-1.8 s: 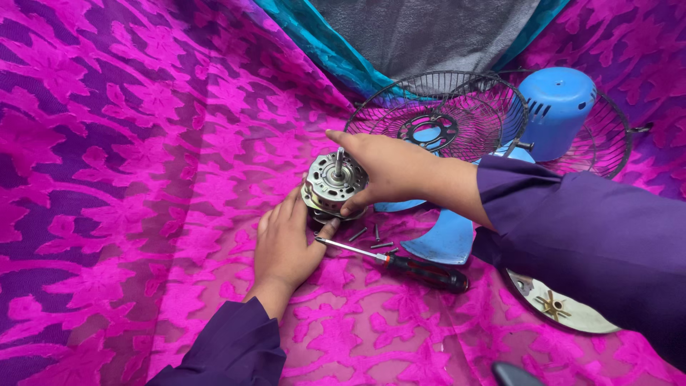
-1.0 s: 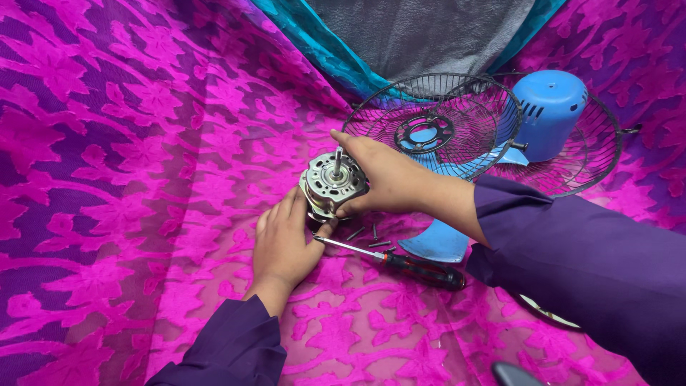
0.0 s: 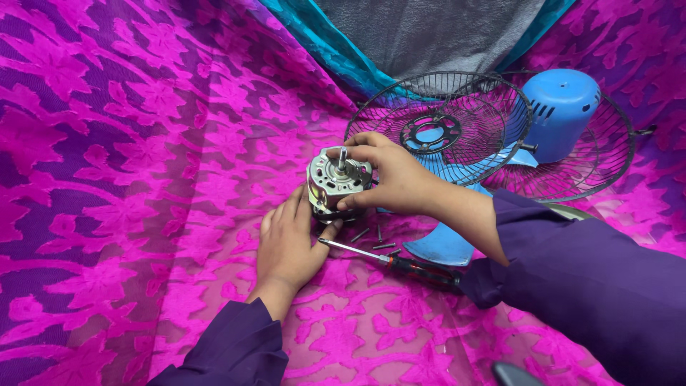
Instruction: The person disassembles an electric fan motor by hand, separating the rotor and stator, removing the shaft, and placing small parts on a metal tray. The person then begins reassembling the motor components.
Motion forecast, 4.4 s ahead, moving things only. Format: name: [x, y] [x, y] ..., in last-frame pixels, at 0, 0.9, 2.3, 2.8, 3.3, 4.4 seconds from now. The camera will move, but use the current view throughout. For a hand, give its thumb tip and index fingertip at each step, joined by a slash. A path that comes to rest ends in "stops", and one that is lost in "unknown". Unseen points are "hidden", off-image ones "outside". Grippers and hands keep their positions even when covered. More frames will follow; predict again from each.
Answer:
left hand: [337, 224]/[304, 183] [338, 225]/[302, 178] [337, 224]/[306, 186] [334, 224]/[304, 187] [335, 226]/[310, 199] [334, 226]/[306, 183]
right hand: [344, 211]/[329, 155] [347, 138]/[338, 169] [329, 207]/[356, 159] [353, 183]/[358, 169] [356, 187]/[308, 128] [336, 168]/[335, 107]

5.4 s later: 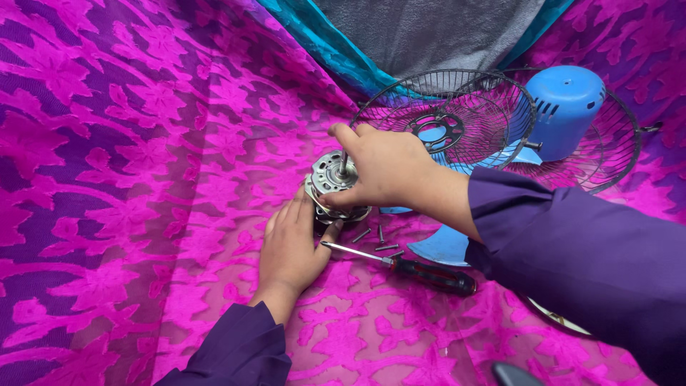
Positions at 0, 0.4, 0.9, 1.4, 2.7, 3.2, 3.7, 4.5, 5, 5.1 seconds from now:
silver perforated motor end cover: [337, 180] [341, 181] [338, 180] [332, 181] [341, 174] [341, 171] [345, 166] [353, 173] [357, 178] [359, 178]
left hand: [338, 225]/[306, 186] [337, 223]/[303, 183] [338, 223]/[306, 186] [339, 222]/[308, 185] [340, 224]/[306, 184] [340, 227]/[308, 183] [322, 243]/[317, 173] [370, 186]/[333, 132] [353, 174]/[355, 158] [355, 173]/[357, 157]
right hand: [328, 204]/[337, 129] [335, 210]/[371, 166] [319, 257]/[349, 199] [322, 189]/[298, 149] [347, 208]/[332, 127] [339, 206]/[335, 139] [337, 200]/[356, 131] [362, 202]/[377, 166] [385, 192]/[380, 172] [385, 165]/[372, 168]

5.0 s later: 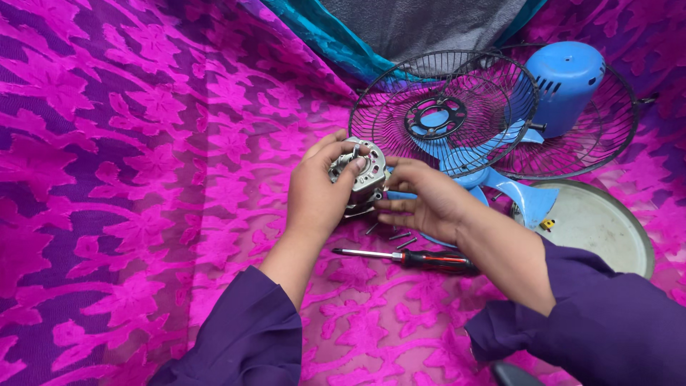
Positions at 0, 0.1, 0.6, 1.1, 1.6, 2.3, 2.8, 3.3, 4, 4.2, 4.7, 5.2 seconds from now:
silver perforated motor end cover: [360, 168] [363, 169] [363, 170] [361, 174] [358, 179] [364, 181] [364, 184] [364, 180] [366, 181] [368, 180] [361, 185] [367, 186]
left hand: [358, 166]/[359, 149] [361, 165]/[361, 148] [362, 161]/[364, 149] [359, 158]/[356, 142] [360, 160]/[355, 153] [365, 161]/[352, 155] [362, 163]/[351, 158] [366, 164]/[345, 162] [365, 165]/[346, 163] [364, 167]/[348, 165] stops
right hand: [392, 181]/[384, 161] [390, 154]/[376, 158] [382, 187]/[381, 179] [366, 188]/[366, 129] [368, 190]/[387, 142] [347, 205]/[370, 136] [357, 216]/[342, 126] [364, 214]/[393, 174] [357, 214]/[375, 153] [354, 197]/[365, 133] [344, 220]/[363, 137] [385, 173]/[357, 122]

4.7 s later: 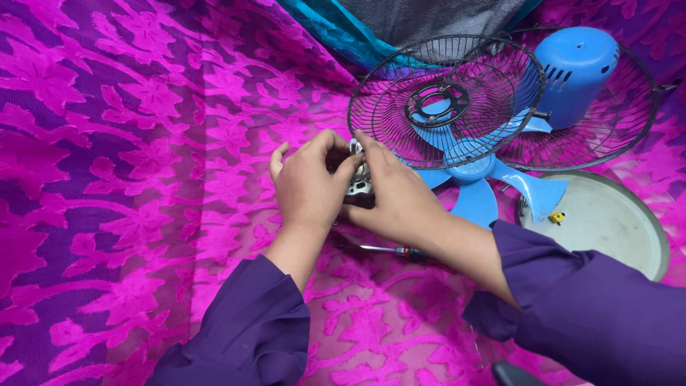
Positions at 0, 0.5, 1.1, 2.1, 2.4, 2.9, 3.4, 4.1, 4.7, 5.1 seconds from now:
silver perforated motor end cover: [359, 176] [365, 177] [365, 174] [362, 173] [361, 174] [358, 172] [348, 166] [349, 161] stops
left hand: [358, 156]/[346, 152] [370, 154]/[351, 153] [370, 153]/[352, 153] [364, 154]/[346, 154] [360, 154]/[343, 152] [364, 151]/[341, 153] [356, 163]/[333, 130] [363, 199]/[318, 157] [350, 195]/[320, 153] [350, 191]/[319, 157]
right hand: [342, 211]/[362, 127] [384, 164]/[355, 112] [402, 135]/[374, 112] [391, 175]/[383, 146] [370, 207]/[346, 125] [383, 197]/[370, 128] [366, 194]/[358, 136] [366, 194]/[366, 129] [364, 189]/[361, 129] [364, 188]/[367, 134]

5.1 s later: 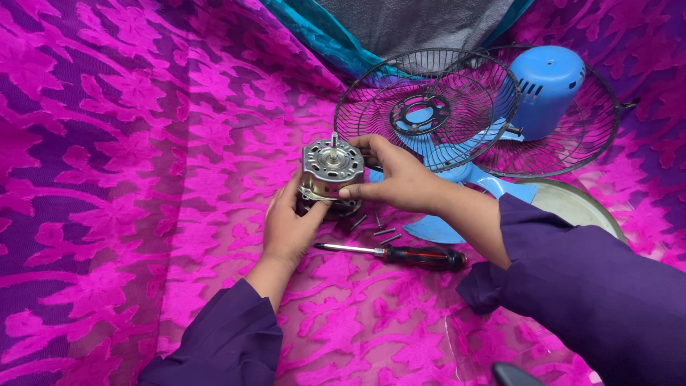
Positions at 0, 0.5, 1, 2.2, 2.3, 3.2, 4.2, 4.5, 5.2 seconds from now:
silver perforated motor end cover: [332, 168] [323, 165] [319, 110] [338, 105] [340, 106] [404, 107] [392, 209] [384, 208] [382, 214]
metal rotor with shaft: [333, 153] [321, 151] [322, 93] [336, 159] [334, 159] [340, 171] [326, 164] stops
left hand: [329, 199]/[300, 165] [324, 192]/[312, 165] [313, 128]/[307, 120] [337, 129]/[344, 123] [335, 129]/[344, 120] [345, 151]/[338, 112] [327, 135]/[335, 132] [331, 135]/[334, 133] [336, 155]/[331, 130]
right hand: [343, 196]/[347, 144] [338, 195]/[338, 138] [335, 140]/[345, 89] [365, 99]/[346, 110] [364, 101]/[348, 111] [446, 85]/[398, 100] [403, 203]/[396, 181] [399, 201]/[399, 179] [409, 203]/[398, 180]

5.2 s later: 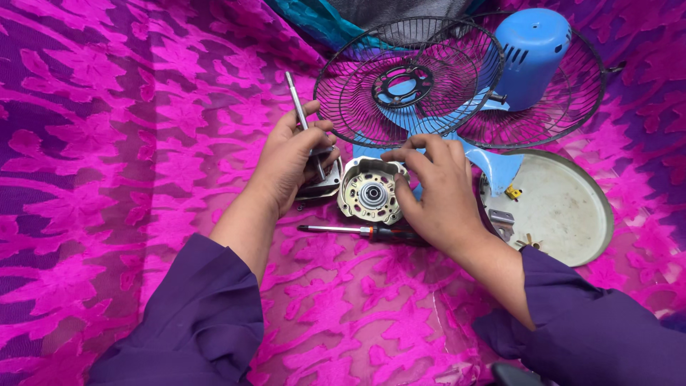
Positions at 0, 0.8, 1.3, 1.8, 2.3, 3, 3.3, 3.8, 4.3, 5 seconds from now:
metal rotor with shaft: [313, 145] [326, 121] [333, 120] [342, 139] [339, 129] [329, 116] [334, 117] [322, 109] [332, 124] [336, 131]
left hand: [321, 132]/[315, 106] [337, 90]/[330, 90] [355, 133]/[348, 83] [351, 165]/[370, 94] [347, 159]/[345, 59] [345, 64]/[340, 65] [349, 66]/[332, 65] [335, 46]/[338, 71] [355, 71]/[349, 92] [359, 87]/[352, 99]
right hand: [400, 179]/[388, 156] [335, 138]/[344, 163] [347, 155]/[335, 166] [367, 119]/[353, 176] [360, 135]/[363, 149] [326, 141]/[331, 156] [330, 142]/[329, 155] [328, 120]/[327, 136] [335, 148]/[337, 163] [327, 160]/[342, 178]

